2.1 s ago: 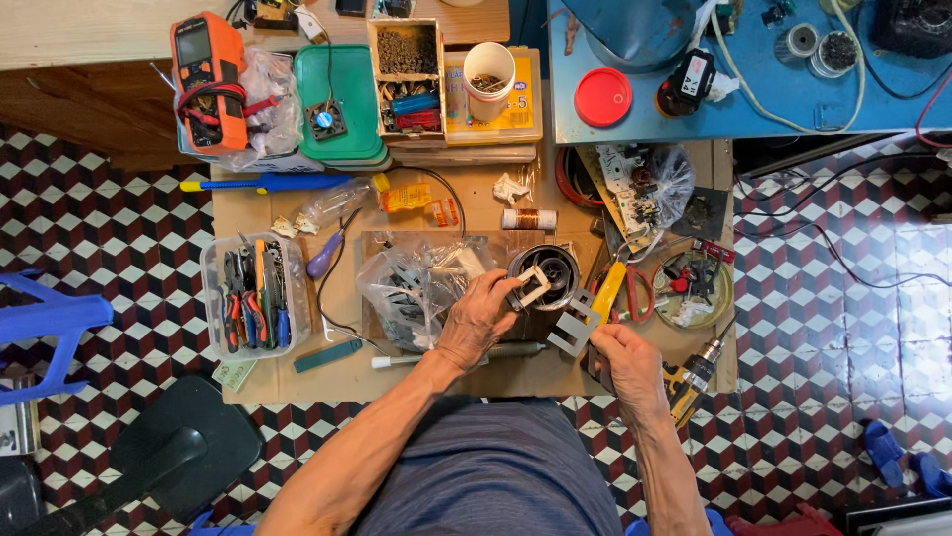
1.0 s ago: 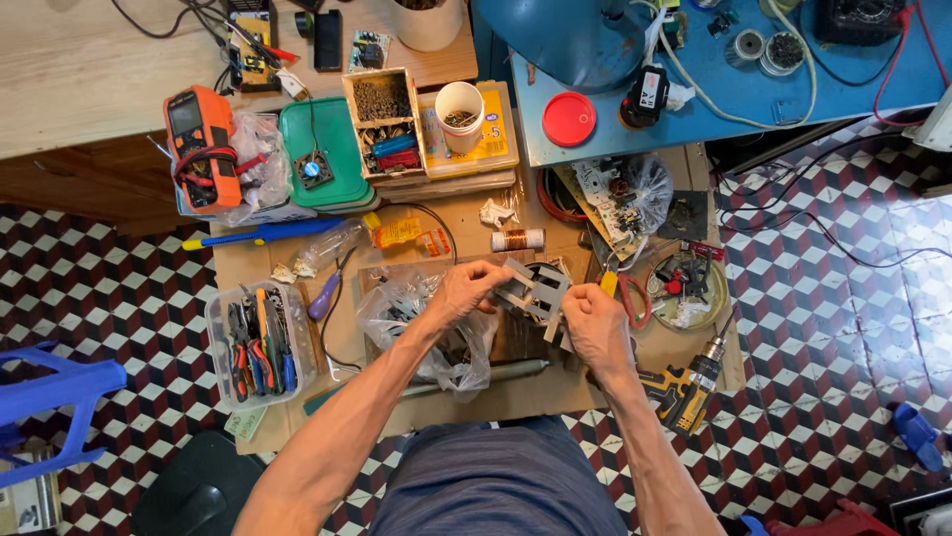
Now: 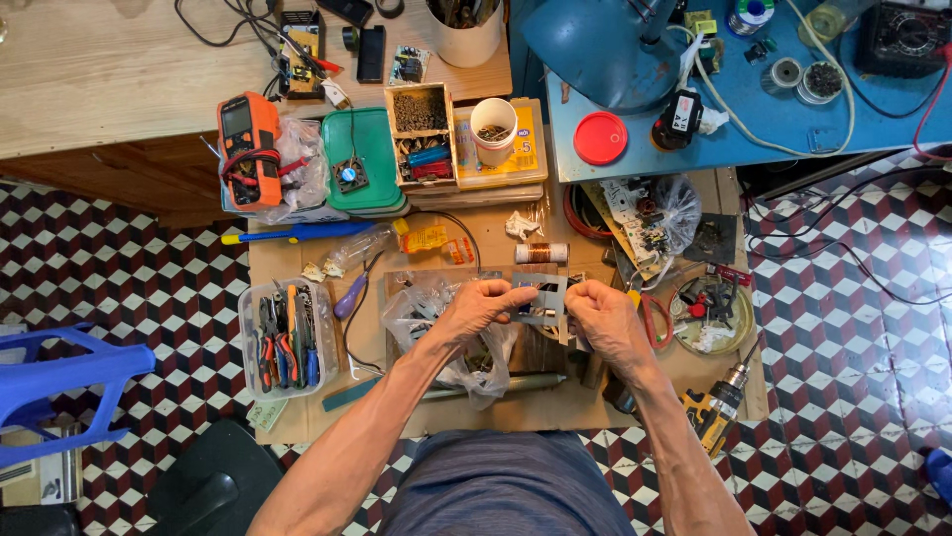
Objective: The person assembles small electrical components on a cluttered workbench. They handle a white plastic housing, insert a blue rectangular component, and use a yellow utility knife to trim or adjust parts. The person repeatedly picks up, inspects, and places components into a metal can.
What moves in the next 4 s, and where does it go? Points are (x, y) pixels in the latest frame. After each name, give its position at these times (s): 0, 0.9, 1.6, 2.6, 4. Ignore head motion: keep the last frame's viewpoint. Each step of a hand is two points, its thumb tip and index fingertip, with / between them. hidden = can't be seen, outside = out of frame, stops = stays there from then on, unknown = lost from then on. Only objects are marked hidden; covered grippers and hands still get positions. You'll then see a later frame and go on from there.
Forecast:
white plastic bobbin with blue tape: (527, 305) (512, 305) (403, 293) (480, 314) (293, 368)
large silver E-shaped lamination: (544, 301) (533, 305) (579, 314) (564, 313) (564, 313)
small grey E-shaped lamination: hidden hidden (386, 280) (466, 300) (283, 363)
left hand: (529, 292)/(524, 309) (509, 290)/(505, 312) (379, 297)/(401, 294) (463, 306)/(470, 302) (272, 372)/(292, 366)
right hand: (567, 295)/(564, 306) (557, 306)/(553, 315) (602, 314)/(598, 322) (648, 311)/(637, 302) (499, 347)/(496, 361)

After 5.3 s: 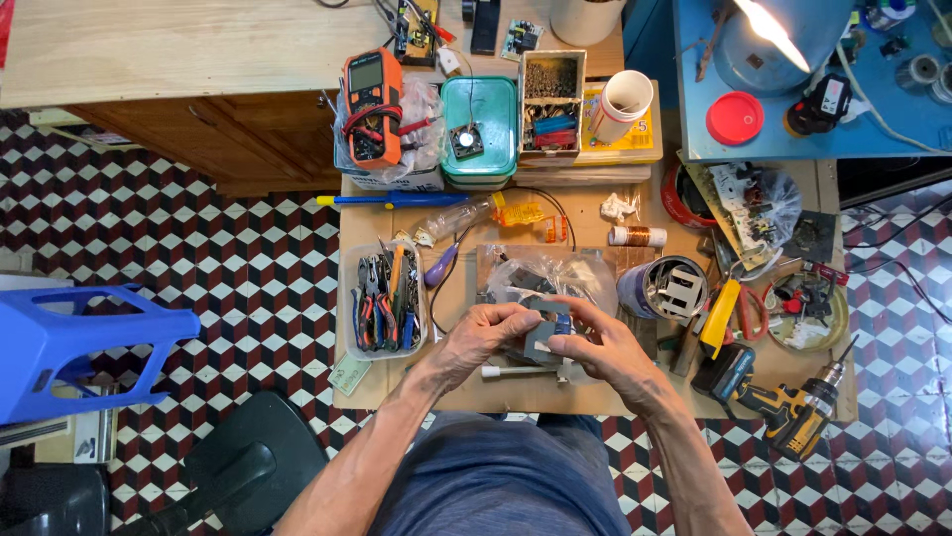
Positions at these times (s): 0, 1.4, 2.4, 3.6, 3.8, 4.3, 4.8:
white plastic bobbin with blue tape: (559, 323) (608, 310) (547, 318) (376, 320) (371, 327) (358, 317) (367, 308)
small grey E-shaped lamination: (544, 328) (588, 316) (545, 309) (366, 313) (362, 318) (347, 311) (353, 299)
left hand: (530, 315)/(541, 333) (577, 313)/(572, 311) (542, 330)/(538, 308) (354, 326)/(355, 306) (348, 333)/(350, 314) (336, 324)/(339, 302) (348, 313)/(351, 296)
right hand: (555, 343)/(550, 303) (633, 314)/(608, 320) (549, 339)/(559, 324) (598, 279)/(598, 275) (517, 325)/(541, 286) (578, 298)/(578, 309) (566, 271)/(575, 281)

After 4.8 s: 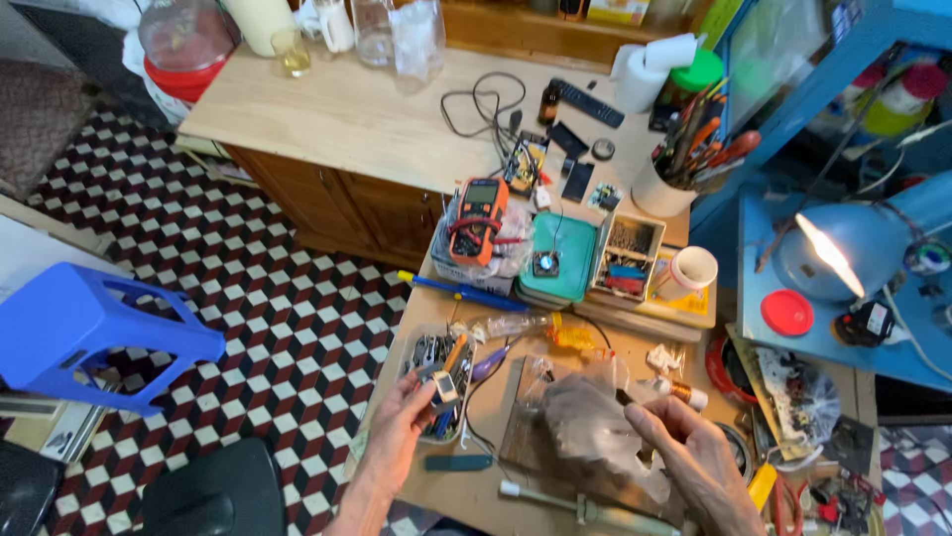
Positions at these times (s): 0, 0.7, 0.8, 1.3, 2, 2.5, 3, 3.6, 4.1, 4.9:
white plastic bobbin with blue tape: (443, 389) (578, 408) (589, 406) (614, 395) (631, 414) (562, 463) (661, 490) (710, 492) (672, 495) (628, 520)
small grey E-shaped lamination: (434, 377) (572, 392) (585, 389) (607, 383) (623, 405) (553, 457) (652, 475) (703, 485) (664, 492) (623, 519)
small grey E-shaped lamination: hidden hidden hidden hidden (875, 535) hidden hidden hidden (750, 504) (706, 524)
clear plastic bag of transformer parts: (595, 426) (575, 439) (599, 408) stops
left hand: (428, 387)/(431, 373) (567, 409)/(557, 385) (576, 406)/(568, 386) (596, 395)/(590, 386) (619, 414)/(607, 404) (545, 472)/(536, 456) (652, 491)/(631, 472) (703, 487)/(685, 474) (663, 495)/(646, 486) (620, 519)/(604, 509)
right hand: (640, 418)/(643, 430) (642, 438)/(627, 453) (673, 454)/(646, 463) (872, 512)/(818, 487) (880, 494)/(852, 484) (750, 465)/(738, 454) (712, 473)/(724, 441) (702, 476)/(716, 429) (742, 465)/(706, 464) (678, 503)/(660, 492)

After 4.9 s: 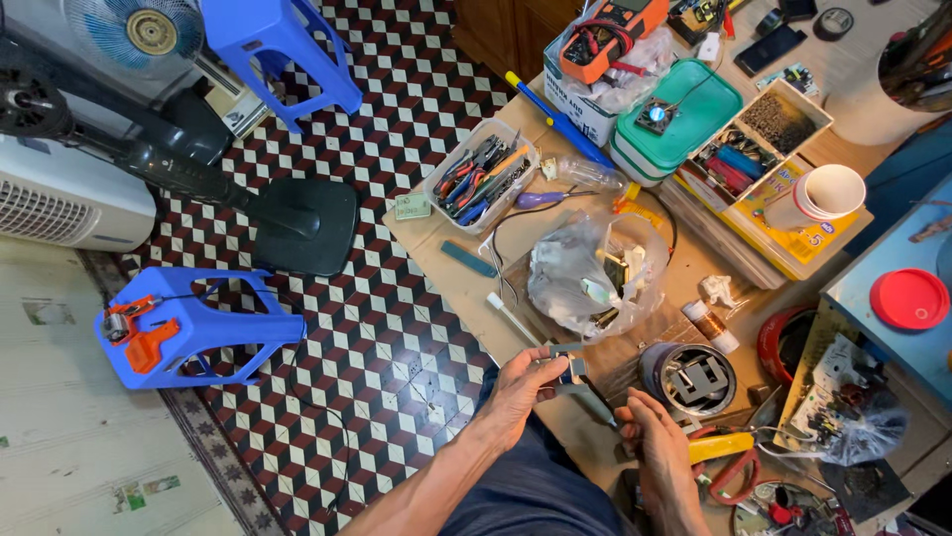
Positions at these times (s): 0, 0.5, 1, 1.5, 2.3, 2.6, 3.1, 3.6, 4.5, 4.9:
white plastic bobbin with blue tape: (571, 369) (559, 362) (584, 388) (602, 403) (609, 409) (605, 420) (595, 419) (599, 425) (607, 420) (656, 400)
small grey E-shaped lamination: (567, 366) (554, 356) (582, 382) (601, 399) (607, 406) (601, 417) (591, 414) (595, 421) (602, 416) (655, 392)
small grey E-shaped lamination: (648, 426) (615, 419) (630, 433) (666, 489) (661, 466) (649, 484) (651, 469) (638, 473) (661, 469) (758, 468)
left hand: (561, 360)/(557, 353) (546, 353)/(548, 346) (577, 374)/(575, 368) (601, 395)/(602, 381) (608, 404)/(612, 389) (607, 414)/(608, 399) (593, 415)/(594, 397) (590, 417)/(599, 402) (599, 408)/(606, 393) (651, 381)/(652, 373)
right hand: (635, 396)/(628, 385) (638, 408)/(620, 389) (652, 440)/(654, 420) (660, 471)/(670, 463) (663, 480)/(669, 483) (668, 493)/(672, 486) (650, 487)/(656, 481) (634, 495)/(646, 497) (659, 488)/(678, 491) (742, 495)/(773, 472)

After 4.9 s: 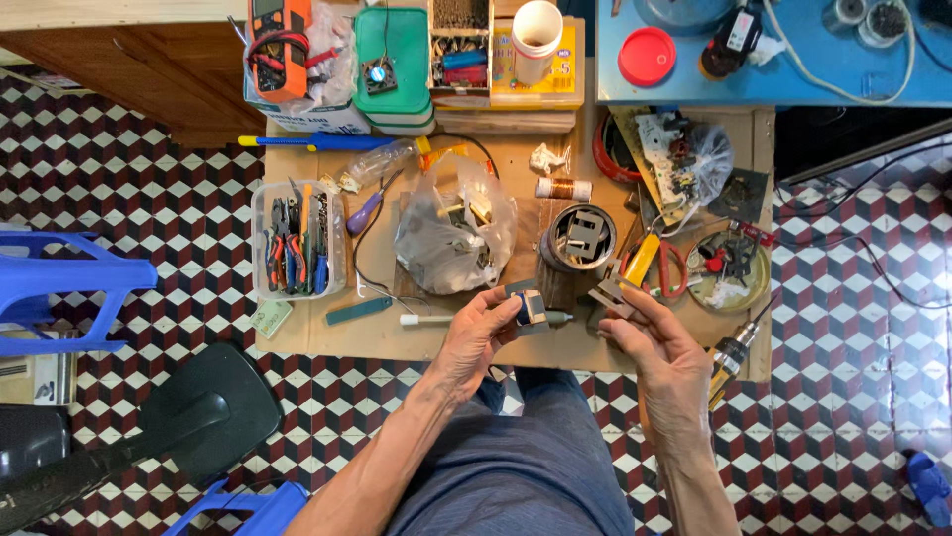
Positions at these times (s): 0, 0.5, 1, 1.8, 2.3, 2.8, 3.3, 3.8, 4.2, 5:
white plastic bobbin with blue tape: (531, 308) (555, 230) (556, 219) (557, 222) (557, 220) (559, 218) (553, 214) (551, 217) (557, 214) (576, 249)
small grey E-shaped lamination: (525, 304) (550, 231) (552, 220) (554, 221) (554, 220) (556, 218) (554, 214) (553, 216) (556, 214) (576, 250)
small grey E-shaped lamination: (616, 298) (599, 228) (572, 218) (573, 219) (573, 218) (573, 217) (573, 217) (571, 217) (572, 215) (595, 251)
left hand: (512, 302)/(515, 290) (546, 227)/(540, 215) (542, 215)/(534, 206) (545, 214)/(537, 206) (546, 214)/(537, 206) (547, 213)/(538, 205) (532, 212)/(529, 202) (533, 214)/(528, 201) (538, 212)/(532, 200) (571, 245)/(567, 229)
right hand: (620, 327)/(627, 290) (621, 216)/(617, 211) (594, 207)/(579, 200) (593, 210)/(578, 204) (595, 208)/(582, 205) (595, 203)/(582, 201) (593, 194)/(578, 192) (599, 197)/(588, 189) (603, 201)/(599, 188) (612, 247)/(609, 232)

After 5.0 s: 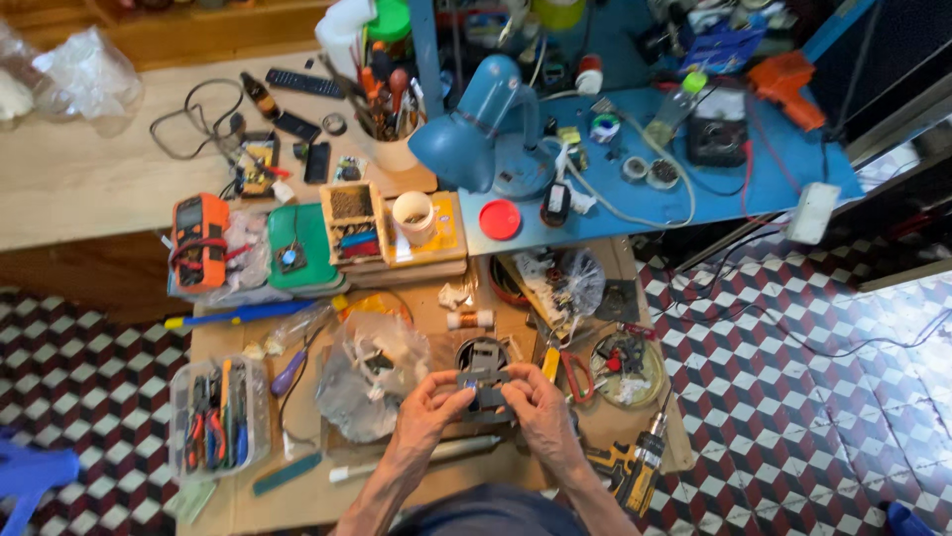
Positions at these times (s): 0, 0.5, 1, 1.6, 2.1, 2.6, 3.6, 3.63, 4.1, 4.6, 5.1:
white plastic bobbin with blue tape: (476, 392) (476, 411) (459, 426) (442, 440) (444, 441) (432, 462) (371, 513) (369, 512) (301, 506) (219, 482) (114, 454)
small grey E-shaped lamination: (476, 393) (476, 412) (458, 428) (436, 440) (439, 440) (433, 458) (375, 517) (372, 516) (306, 507) (228, 480) (119, 454)
small grey E-shaped lamination: (492, 392) (492, 409) (472, 426) (449, 438) (451, 437) (439, 452) (376, 509) (374, 508) (311, 499) (232, 472) (124, 447)
clear plastic bag of transformer parts: (372, 377) (372, 377) (372, 377) (372, 377) (372, 377) (372, 377) (372, 377) (372, 377) (352, 382) (353, 373) (401, 386)
left hand: (468, 390)/(468, 374) (464, 413)/(465, 397) (444, 428)/(447, 410) (426, 437)/(430, 421) (428, 438)/(426, 422) (420, 458)/(421, 441) (362, 530)/(375, 528) (360, 530)/(372, 528) (298, 523)/(312, 515) (217, 497)/(228, 491) (113, 465)/(127, 457)
right hand: (505, 386)/(503, 372) (506, 404)/(503, 389) (487, 420)/(482, 401) (466, 426)/(454, 415) (471, 424)/(457, 419) (442, 454)/(439, 455) (380, 512)/(379, 517) (378, 512)/(377, 516) (362, 403)/(382, 351) (361, 389)/(369, 394) (415, 371)/(417, 371)

